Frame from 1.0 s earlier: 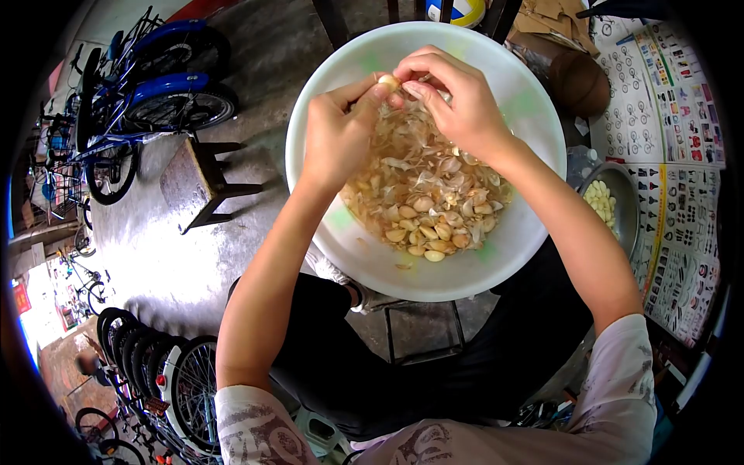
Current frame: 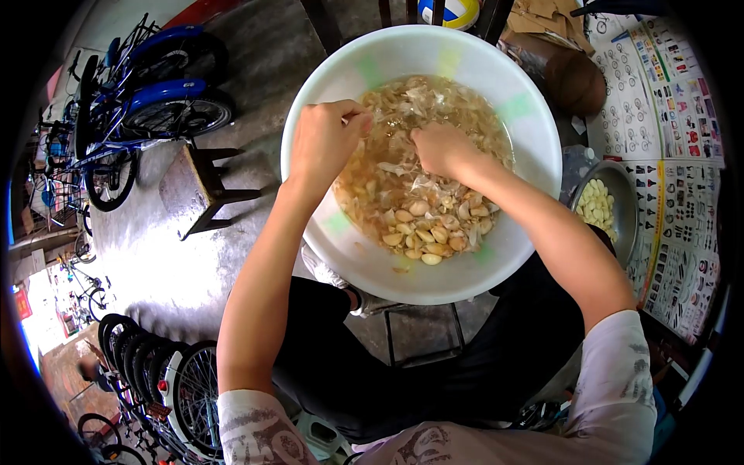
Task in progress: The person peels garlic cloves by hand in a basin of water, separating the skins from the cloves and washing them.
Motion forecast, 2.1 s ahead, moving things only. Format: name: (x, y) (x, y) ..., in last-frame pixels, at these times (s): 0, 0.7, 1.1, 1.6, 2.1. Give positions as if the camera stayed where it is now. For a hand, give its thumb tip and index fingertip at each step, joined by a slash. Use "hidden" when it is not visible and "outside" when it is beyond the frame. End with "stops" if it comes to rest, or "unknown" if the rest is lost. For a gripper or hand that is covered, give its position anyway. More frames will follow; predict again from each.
pale garlic clove: hidden (402, 90) (391, 92) stops
left hand: (363, 116)/(363, 116) (386, 96)/(387, 88) (386, 102)/(381, 93) (379, 101)/(381, 87) (377, 109)/(378, 93)
right hand: (430, 152)/(425, 148) (406, 98)/(394, 87) (406, 90)/(397, 82) (404, 92)/(394, 87) (402, 96)/(392, 90)

